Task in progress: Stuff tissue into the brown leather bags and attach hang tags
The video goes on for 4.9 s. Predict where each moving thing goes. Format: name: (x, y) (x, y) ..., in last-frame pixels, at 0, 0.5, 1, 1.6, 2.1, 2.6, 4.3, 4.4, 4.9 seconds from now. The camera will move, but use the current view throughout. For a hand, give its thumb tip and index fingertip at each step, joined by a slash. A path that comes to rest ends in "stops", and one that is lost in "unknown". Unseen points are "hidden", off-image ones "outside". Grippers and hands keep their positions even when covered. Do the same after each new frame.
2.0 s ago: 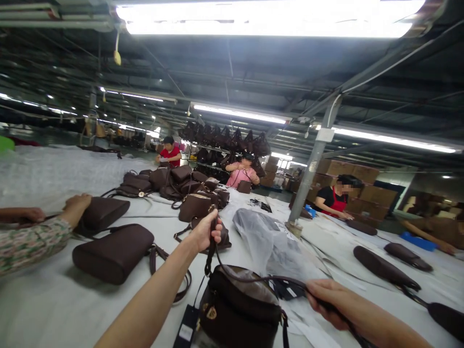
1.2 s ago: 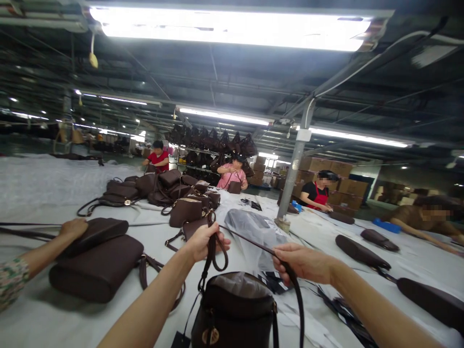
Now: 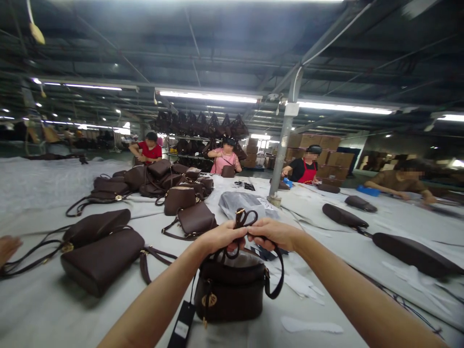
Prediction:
brown leather bag with strap and black hang tag: (231, 286) (232, 281) (235, 279) (240, 271) (240, 273) (234, 283) stops
white tissue paper strip: (312, 326) (312, 326) (312, 326) (312, 326) (301, 315) (285, 298) (237, 226) (236, 226) (235, 240)
left hand: (253, 231)/(248, 240) (250, 245)/(244, 244) (246, 237)/(233, 237) (240, 232)/(225, 238) (242, 233)/(228, 237) (242, 234)/(228, 236) (241, 251)/(246, 232) (241, 242)/(244, 230) (239, 226)/(240, 234)
right hand: (243, 230)/(251, 240) (244, 229)/(243, 230) (257, 229)/(256, 230) (301, 298)/(301, 294) (312, 335)/(303, 318) (281, 309)/(286, 322) (242, 224)/(236, 233) (240, 222)/(236, 234) (234, 243)/(238, 245)

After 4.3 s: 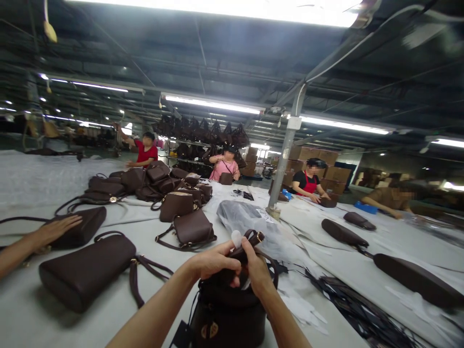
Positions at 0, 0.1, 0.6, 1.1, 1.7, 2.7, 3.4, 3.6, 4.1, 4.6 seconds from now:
brown leather bag with strap and black hang tag: (231, 309) (231, 311) (232, 307) (234, 312) (234, 308) (236, 308) (238, 299) (237, 303) (236, 305) (239, 330)
white tissue paper strip: (238, 241) (237, 240) (236, 256) (240, 260) (238, 254) (241, 252) (247, 236) (247, 238) (232, 231) (209, 243)
left hand: (242, 270)/(247, 247) (242, 260)/(245, 245) (239, 240)/(240, 250) (241, 244)/(238, 254) (235, 247)/(237, 250) (236, 251)/(237, 255) (242, 258)/(253, 249) (240, 256)/(249, 249) (231, 251)/(229, 216) (235, 244)/(228, 246)
right hand: (243, 238)/(235, 248) (241, 237)/(236, 248) (234, 260)/(238, 262) (243, 264)/(241, 256) (239, 248)/(242, 256) (240, 244)/(240, 247) (241, 220)/(243, 220) (245, 214)/(247, 214) (273, 272)/(270, 273) (260, 301)/(256, 283)

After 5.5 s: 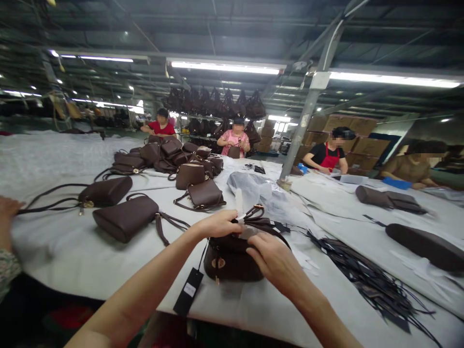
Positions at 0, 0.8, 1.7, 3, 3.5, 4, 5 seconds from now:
brown leather bag with strap and black hang tag: (235, 254) (238, 242) (237, 241) (238, 255) (239, 254) (243, 246) (253, 256)
white tissue paper strip: (239, 206) (259, 226) (246, 217) hidden hidden hidden hidden
left hand: (243, 231)/(243, 233) (253, 252)/(258, 251) (252, 261)/(247, 257) (257, 282)/(259, 281) (250, 278)/(245, 276) (234, 245)/(234, 254) (241, 253)/(242, 256)
right hand: (249, 247)/(248, 249) (253, 222)/(250, 224) (243, 223)/(240, 225) (239, 261)/(237, 264) unknown

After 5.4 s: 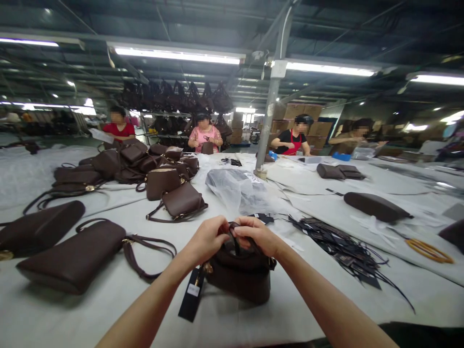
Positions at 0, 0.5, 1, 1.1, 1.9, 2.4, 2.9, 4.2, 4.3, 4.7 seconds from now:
brown leather bag with strap and black hang tag: (239, 270) (239, 266) (240, 267) (239, 267) (240, 260) (244, 253) (245, 254) (250, 258) stops
left hand: (225, 236)/(228, 234) (237, 241)/(240, 240) (221, 228)/(224, 227) (221, 229)/(223, 228) (216, 231)/(225, 232) (222, 227)/(227, 232) (222, 229)/(228, 232) (271, 256)/(276, 249) (268, 255)/(272, 248) (269, 256)/(278, 248)
right hand: (234, 230)/(239, 235) (237, 228)/(242, 230) (232, 241)/(236, 237) (231, 242)/(233, 240) (250, 239)/(247, 237) (278, 255)/(276, 253) (278, 233)/(279, 231) (270, 223)/(267, 224) (276, 226)/(271, 223) (279, 258)/(273, 248)

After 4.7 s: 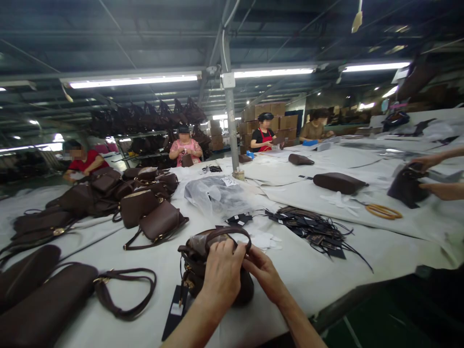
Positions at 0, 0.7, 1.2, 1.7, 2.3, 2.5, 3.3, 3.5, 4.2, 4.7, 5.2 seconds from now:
brown leather bag with strap and black hang tag: (216, 269) (212, 277) (212, 286) (220, 289) (248, 269) (239, 265) (227, 276) (225, 280) (228, 276) stops
left hand: (236, 259)/(244, 248) (240, 266)/(243, 261) (210, 251)/(215, 249) (201, 248)/(208, 247) (215, 276)/(204, 246) (220, 272)/(216, 246) (221, 270)/(221, 274) (219, 286)/(223, 276) (223, 274)/(225, 275) (226, 276)/(227, 276) (227, 272)/(228, 282)
right hand: (243, 259)/(239, 250) (241, 273)/(242, 248) (220, 273)/(224, 271) (238, 282)/(245, 281) (264, 250)/(267, 248) (262, 236)/(267, 230) (233, 251)/(238, 254) (232, 248)/(239, 250) (233, 249)/(238, 252) stops

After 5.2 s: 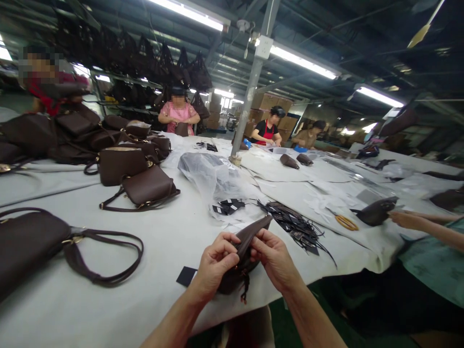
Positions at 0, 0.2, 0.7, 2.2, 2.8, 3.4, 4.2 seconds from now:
brown leather bag with strap and black hang tag: (241, 258) (239, 257) (237, 261) (239, 255) (241, 253) (231, 255) (225, 257)
left hand: (240, 256)/(235, 264) (236, 262)/(232, 262) (238, 271)/(242, 260) (232, 250)/(235, 253) (237, 263)/(236, 238) (219, 248)/(219, 228) (202, 236)/(207, 226)
right hand: (250, 237)/(248, 238) (248, 235)/(248, 236) (246, 241)/(250, 245) (240, 240)/(244, 245) (238, 251)/(244, 258) (245, 253)/(251, 219) (237, 230)/(230, 222)

